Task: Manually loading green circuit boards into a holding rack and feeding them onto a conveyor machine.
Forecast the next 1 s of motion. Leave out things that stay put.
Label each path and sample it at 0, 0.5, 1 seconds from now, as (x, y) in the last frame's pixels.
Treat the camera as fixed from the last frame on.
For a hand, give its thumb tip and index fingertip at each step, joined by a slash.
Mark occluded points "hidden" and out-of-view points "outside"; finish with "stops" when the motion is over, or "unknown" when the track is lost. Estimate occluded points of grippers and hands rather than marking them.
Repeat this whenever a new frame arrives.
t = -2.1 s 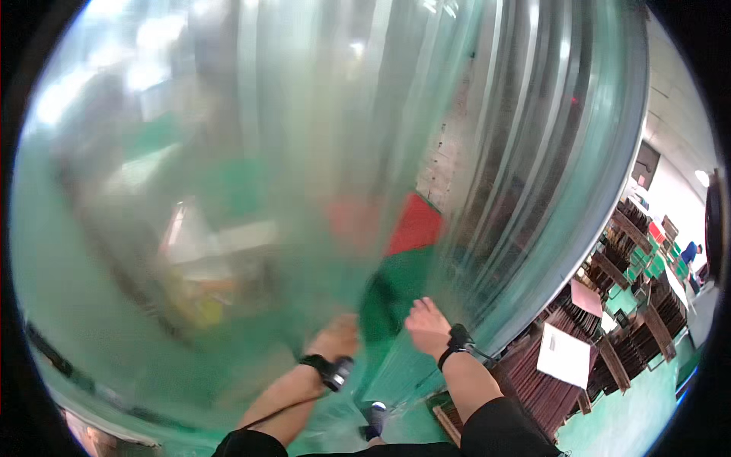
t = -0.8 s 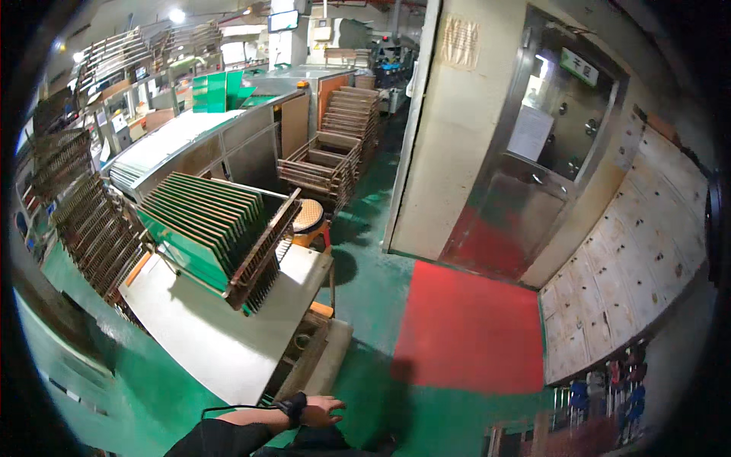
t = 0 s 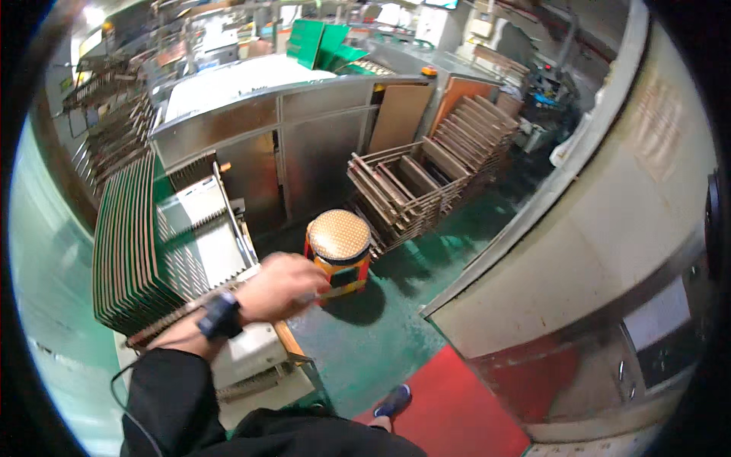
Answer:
left hand: (307, 300)/(319, 287) (235, 270)/(233, 267) (257, 279)/(244, 271)
right hand: outside (487, 288)/(492, 294) (354, 225)/(355, 225)

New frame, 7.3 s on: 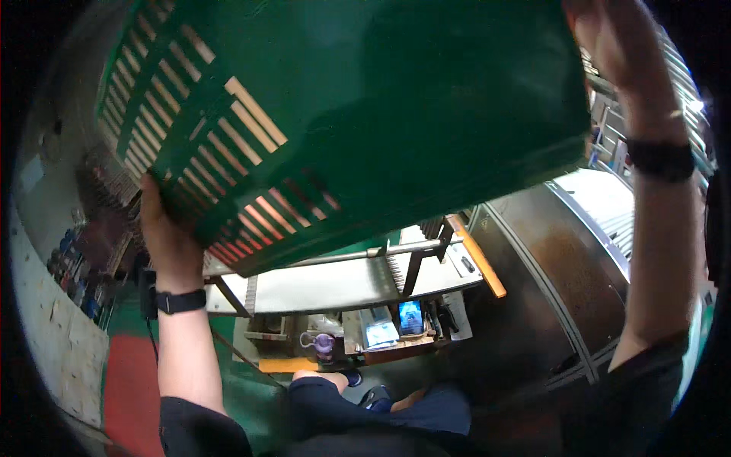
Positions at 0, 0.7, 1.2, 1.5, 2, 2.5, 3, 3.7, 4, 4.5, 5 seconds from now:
bunch of green circuit boards: (354, 109) (339, 112) (324, 86) (318, 88) (304, 104) (302, 120) (310, 114) (307, 127) (313, 120) (308, 175) (313, 198)
left hand: (149, 177)/(174, 155) (156, 153)/(175, 148) (159, 120)/(176, 114) (170, 121)/(180, 113) (176, 132)/(185, 132) (177, 135)/(184, 133) (174, 136)/(182, 131) (177, 135)/(186, 131) (180, 136)/(188, 130) (180, 140)/(180, 129) (215, 95)/(208, 59)

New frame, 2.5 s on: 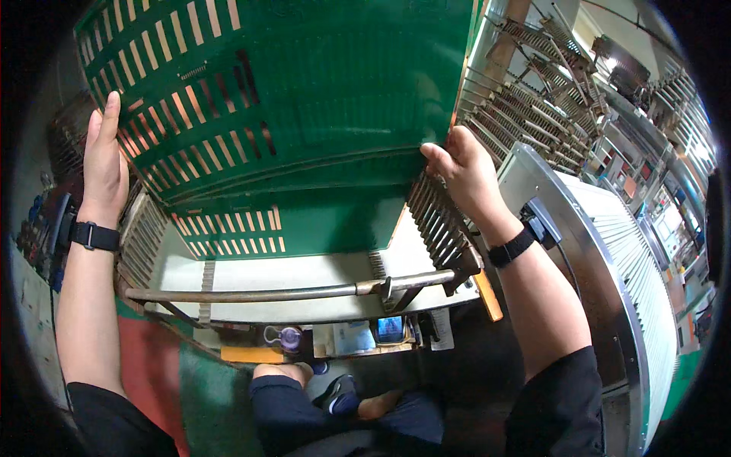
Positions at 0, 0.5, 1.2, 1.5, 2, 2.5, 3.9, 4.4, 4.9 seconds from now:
bunch of green circuit boards: (286, 74) (291, 69) (290, 83) (295, 76) (285, 144) (294, 174) stops
left hand: (112, 96)/(126, 91) (105, 98)/(118, 89) (110, 96)/(125, 89) (112, 98)/(126, 88) (113, 103)/(120, 85) (151, 34)/outside (218, 142)/(231, 89) (257, 128)/(278, 77) (264, 114)/(270, 80)
right hand: (424, 148)/(435, 144) (445, 150)/(461, 155) (433, 154)/(448, 145) (460, 144)/(460, 145) (450, 147)/(449, 148) (372, 268)/(385, 247) (371, 301)/(363, 276) (365, 302)/(372, 277) (369, 303)/(370, 275)

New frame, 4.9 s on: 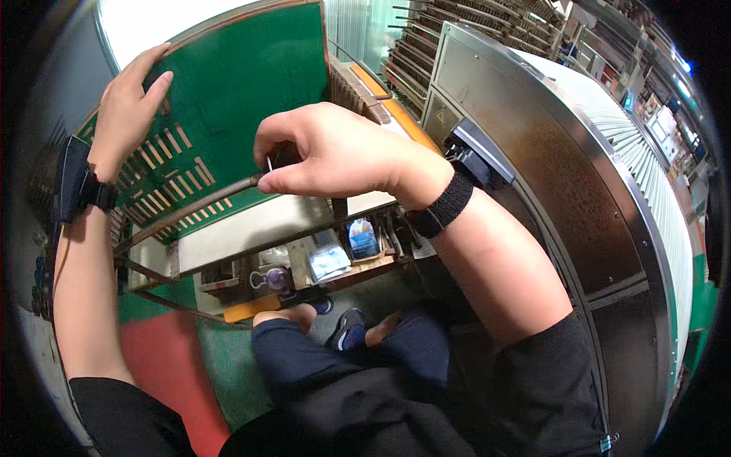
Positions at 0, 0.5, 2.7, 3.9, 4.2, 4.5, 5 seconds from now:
pair of green circuit boards: hidden hidden hidden hidden hidden (126, 4) (142, 26)
left hand: (162, 71)/(163, 45) (164, 77)/(164, 44) (186, 179)/(197, 161) (198, 162)/(195, 142) unknown
right hand: (267, 191)/(271, 166) (256, 175)/(281, 175) unknown

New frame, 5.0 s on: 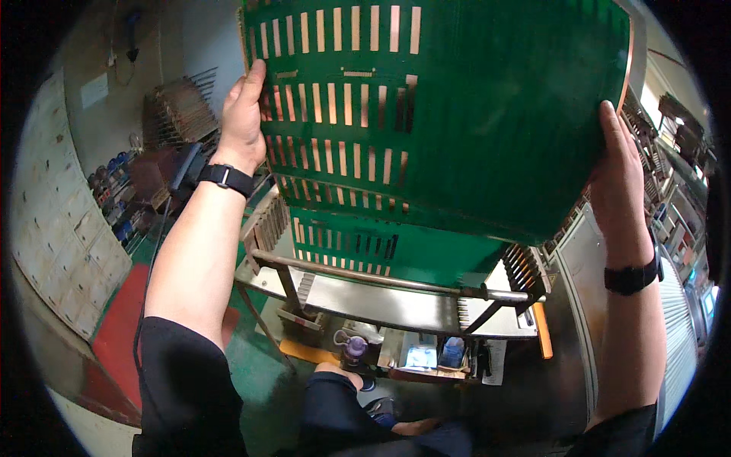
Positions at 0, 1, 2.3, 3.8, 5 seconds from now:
pair of green circuit boards: (434, 109) (417, 118) (411, 198) stops
left hand: (257, 58)/(276, 63) (272, 72)/(269, 65) (436, 290)/(441, 253) (446, 292)/(441, 283) (450, 281)/(455, 272)
right hand: (605, 106)/(586, 106) (567, 130)/(547, 124) (543, 251)/(527, 245) (475, 291)/(478, 282) (631, 283)/(633, 280)

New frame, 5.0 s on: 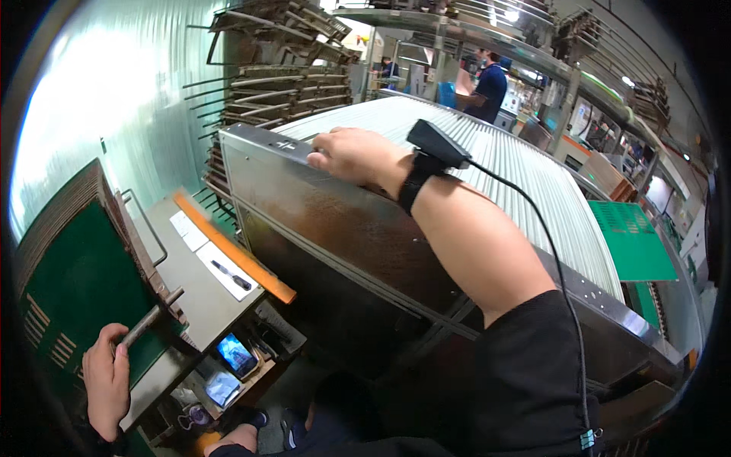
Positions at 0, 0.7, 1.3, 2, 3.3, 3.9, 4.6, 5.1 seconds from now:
single green circuit board: (632, 240) (632, 240) (631, 221) (644, 159) hidden hidden (69, 339) (69, 339)
left hand: (119, 349)/(120, 334) (123, 340)/(123, 335) (99, 352)/(102, 337) (99, 351)/(101, 334) unknown
right hand: (310, 159)/(321, 151) (614, 153)/(626, 148) (666, 233)/(675, 248) (674, 194)/(666, 194) (74, 152)/(79, 150) (79, 164)/(84, 161) (155, 164)/(162, 158) (122, 355)/(127, 336)

